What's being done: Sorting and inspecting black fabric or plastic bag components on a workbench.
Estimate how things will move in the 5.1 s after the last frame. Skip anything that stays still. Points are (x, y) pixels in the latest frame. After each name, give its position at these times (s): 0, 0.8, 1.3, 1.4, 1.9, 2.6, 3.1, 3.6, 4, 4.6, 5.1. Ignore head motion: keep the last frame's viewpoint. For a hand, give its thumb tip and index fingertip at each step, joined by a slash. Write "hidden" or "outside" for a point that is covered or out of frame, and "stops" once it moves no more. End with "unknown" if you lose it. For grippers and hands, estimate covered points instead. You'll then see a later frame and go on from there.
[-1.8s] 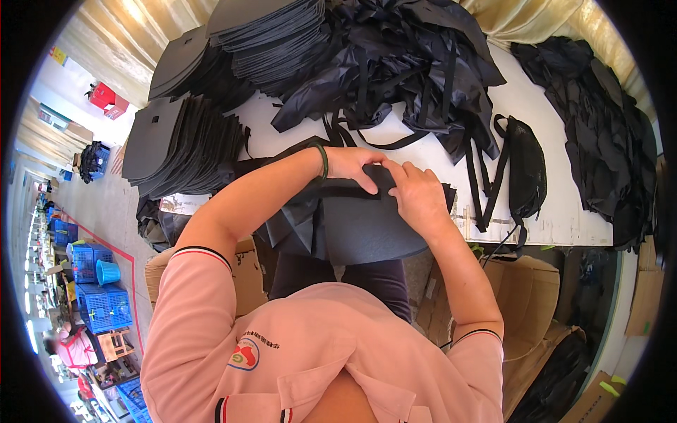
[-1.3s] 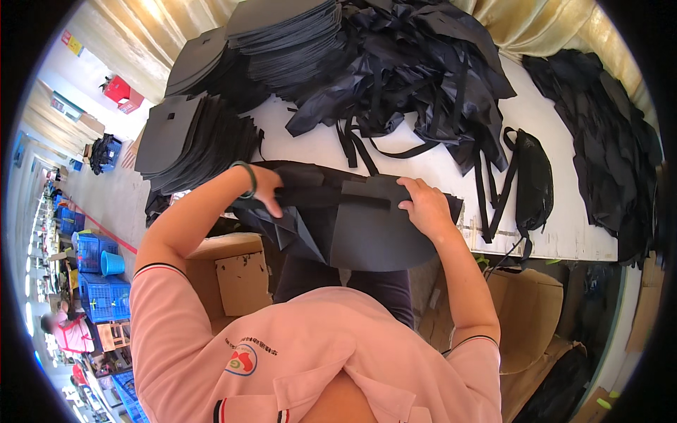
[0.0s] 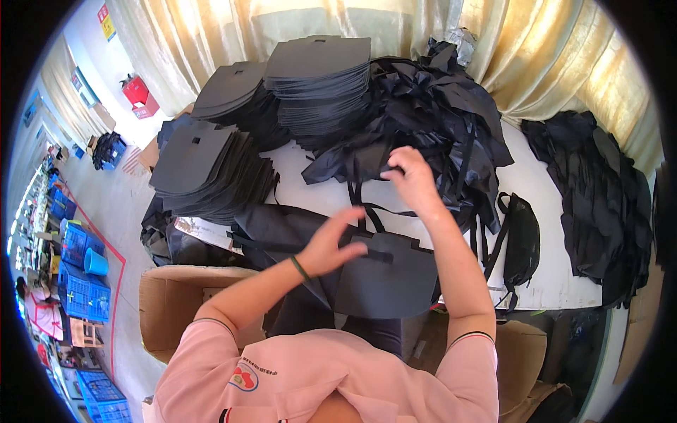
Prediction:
long black fabric piece with strap: (402, 159) (365, 121) (468, 167) (436, 208) (344, 273) (329, 262) (316, 267) (312, 260) (329, 262) (412, 271) (395, 283)
dark gray slotted foam panel: (189, 157) (189, 157) (189, 157) (189, 157) (189, 157) (189, 157) (189, 157) (182, 159) (288, 184) (330, 248) (330, 248)
left hand: (365, 255)/(363, 214) (374, 123)/(388, 103) (310, 194)/(310, 182) (284, 206)/(287, 197) (257, 234)/(249, 227) (233, 227)/(236, 215) (288, 207)/(277, 187) (198, 178)/(196, 162) (247, 205)/(256, 186) (305, 259)/(317, 221) (327, 224)/(333, 217)
right hand: (390, 175)/(393, 168) (392, 4)/outside (603, 91)/(591, 55) (602, 155)/(596, 120) (460, 270)/(461, 258) (374, 317)/(372, 270) (320, 244)/(311, 226) (335, 227)/(332, 224) (343, 205)/(343, 200) (344, 219)/(339, 211) (355, 238)/(335, 229)

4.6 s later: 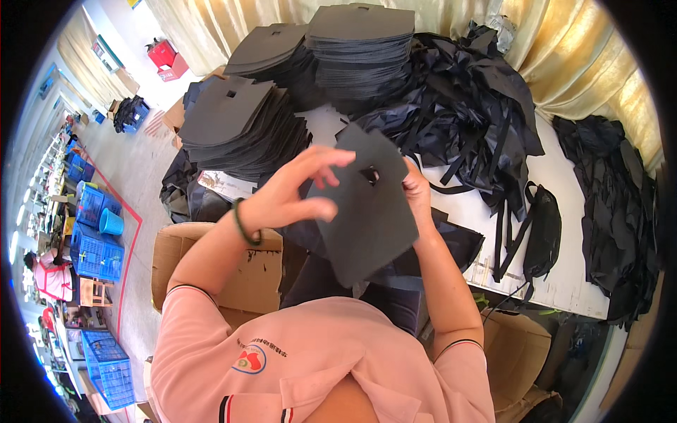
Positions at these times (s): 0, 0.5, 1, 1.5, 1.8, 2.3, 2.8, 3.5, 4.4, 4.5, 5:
long black fabric piece with strap: (439, 241) (422, 250) (335, 221) (338, 230) (341, 232) (342, 234) (343, 234) (352, 220) (339, 221) stops
dark gray slotted foam panel: (362, 206) (368, 204) (408, 240) (409, 241) (410, 242) (408, 244) (408, 245) (423, 247) stops
long black fabric piece with strap: hidden hidden hidden hidden hidden hidden hidden hidden (443, 140) (443, 139) (429, 165)
left hand: (338, 212)/(354, 175) (361, 181)/(369, 174) (199, 141)/(200, 138) (407, 209)/(417, 195) (409, 224)/(427, 215) (412, 231)/(426, 227) (418, 226)/(438, 213) (381, 291)/(417, 270) (390, 257)/(406, 226) (389, 240)/(401, 208) (403, 165)/(410, 143)
right hand: (377, 179)/(374, 170) (391, 195)/(370, 186) (431, 225)/(430, 209) (431, 233)/(435, 201) (434, 235)/(440, 205) (433, 241)/(443, 210) (434, 238)/(445, 207) (477, 244)/(480, 234) (440, 155)/(446, 149) (440, 155)/(443, 149) (430, 182)/(433, 163)

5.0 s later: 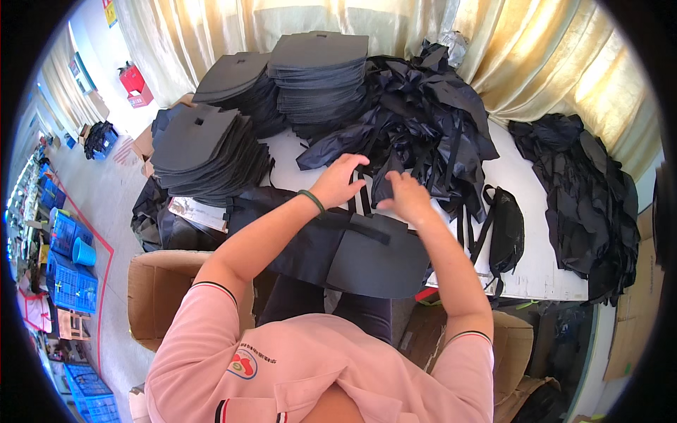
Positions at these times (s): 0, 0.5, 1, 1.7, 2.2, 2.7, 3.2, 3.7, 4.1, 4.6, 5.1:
long black fabric piece with strap: (387, 182) (384, 163) (373, 121) (361, 123) (324, 230) (356, 257) (396, 265) (326, 258) (330, 250) (326, 242) (307, 242)
left hand: (363, 184)/(367, 162) (366, 159)/(379, 134) (361, 88)/(349, 75) (304, 107)/(294, 97) (236, 181)/(246, 176) (288, 241)/(312, 219) (300, 264)/(303, 249) (256, 223)/(252, 213) (273, 212)/(274, 201) (254, 183)/(260, 177) (280, 180)/(271, 180)
right hand: (390, 198)/(391, 180) (391, 157)/(389, 152) (414, 124)/(455, 65) (424, 146)/(416, 95) (423, 312)/(414, 304) (447, 307)/(443, 294) (507, 287)/(507, 259) (427, 268)/(430, 263) (389, 263)/(391, 237) (364, 293)/(368, 249) (311, 206)/(317, 160)

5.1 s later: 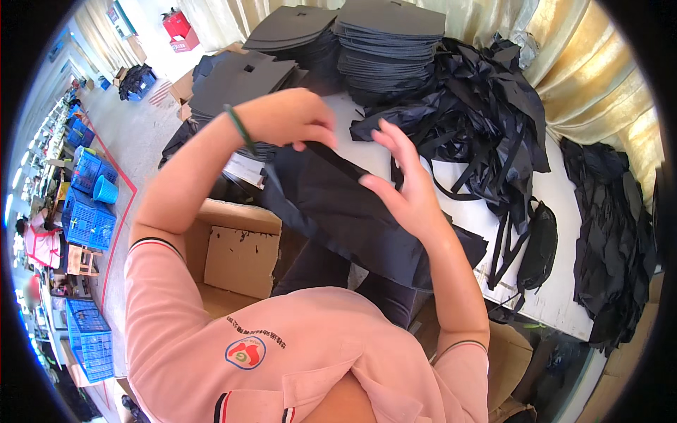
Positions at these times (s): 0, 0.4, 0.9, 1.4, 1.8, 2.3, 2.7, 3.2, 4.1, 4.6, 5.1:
long black fabric piece with strap: (354, 217) (348, 213) (350, 212) (375, 222) (375, 231) (409, 246) (342, 201) (359, 213) stops
dark gray slotted foam panel: (238, 82) (238, 82) (235, 76) (358, 123) (384, 162) (379, 198) (407, 231) (426, 242) (433, 242) (425, 242) (425, 242)
left hand: (339, 144)/(327, 141) (264, 111)/(257, 85) (238, 100)/(243, 84) (308, 142)/(320, 128) (316, 194)/(344, 172) (374, 180)/(380, 173) (284, 123)/(284, 121) (379, 180)/(395, 156) (430, 212)/(451, 190) (392, 273)/(423, 242) (376, 118)/(372, 110)
right hand: (366, 179)/(383, 131) (369, 163)/(364, 142) (367, 156)/(364, 157) (391, 148)/(395, 153) (396, 156)/(400, 156) (400, 182)/(384, 183) (428, 211)/(420, 192) (440, 232)/(439, 199) (442, 232)/(445, 202) (452, 165)/(456, 151) (392, 150)/(394, 138)

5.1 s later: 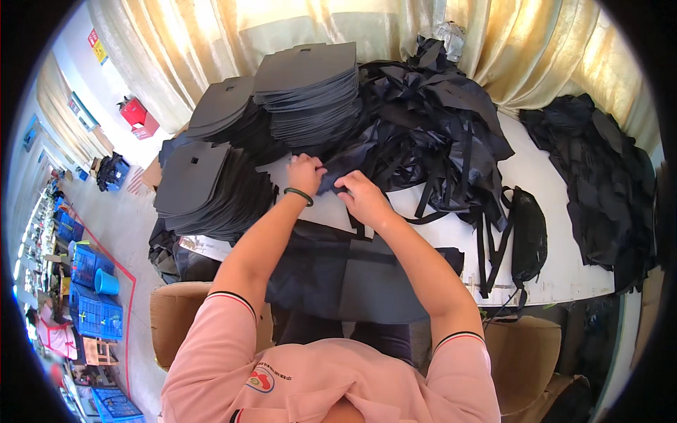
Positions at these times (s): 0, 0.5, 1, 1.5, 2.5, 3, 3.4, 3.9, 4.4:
long black fabric piece with strap: (341, 169) (296, 179) (247, 209) (336, 265) (326, 309) (333, 302) (335, 278) (329, 274) (313, 277)
left hand: (327, 169)/(320, 162) (240, 153)/(247, 150) (182, 156)/(201, 139) (372, 240)/(354, 190) (291, 228)/(293, 219) (242, 260)/(234, 254) (260, 242)/(251, 235) (234, 237)/(235, 226) (224, 197)/(211, 168)
right hand: (347, 197)/(344, 186) (368, 185)/(383, 142) (327, 210)/(305, 202) (376, 194)/(375, 180) (364, 385)/(378, 369) (439, 299)/(442, 283) (422, 278)/(419, 254) (394, 310)/(386, 272) (333, 251)/(328, 244)

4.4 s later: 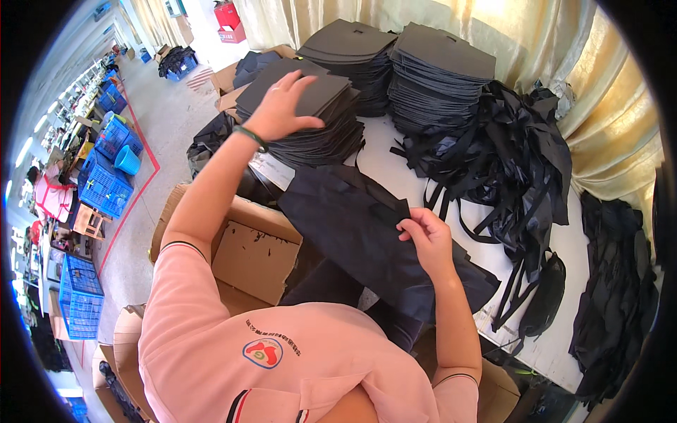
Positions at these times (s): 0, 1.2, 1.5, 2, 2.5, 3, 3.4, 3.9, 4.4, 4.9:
long black fabric piece with strap: (370, 239) (463, 285) (439, 296) (330, 201) (363, 232) (369, 243) (378, 246) (386, 250) (389, 221) (389, 221)
dark gray slotted foam panel: (291, 91) (410, 226) (405, 246) (400, 249) (440, 270) (433, 273) (431, 274) (432, 276) (435, 283) (431, 280)
left hand: (318, 125)/(319, 92) (361, 255)/(404, 226) (405, 223)/(410, 214) (338, 146)/(333, 148) (291, 112)/(286, 111) (445, 251)/(455, 245) (441, 263)/(450, 262) (447, 264)/(471, 257) (430, 286)/(465, 262) (408, 299)/(440, 271)
right hand: (403, 223)/(401, 215) (428, 209)/(430, 204) (441, 217)/(420, 219) (446, 241)/(444, 230) (477, 270)/(478, 261) (460, 281)/(475, 267) (462, 284)/(477, 273) (467, 284)/(480, 274) (465, 282)/(481, 272) (520, 182)/(545, 165)

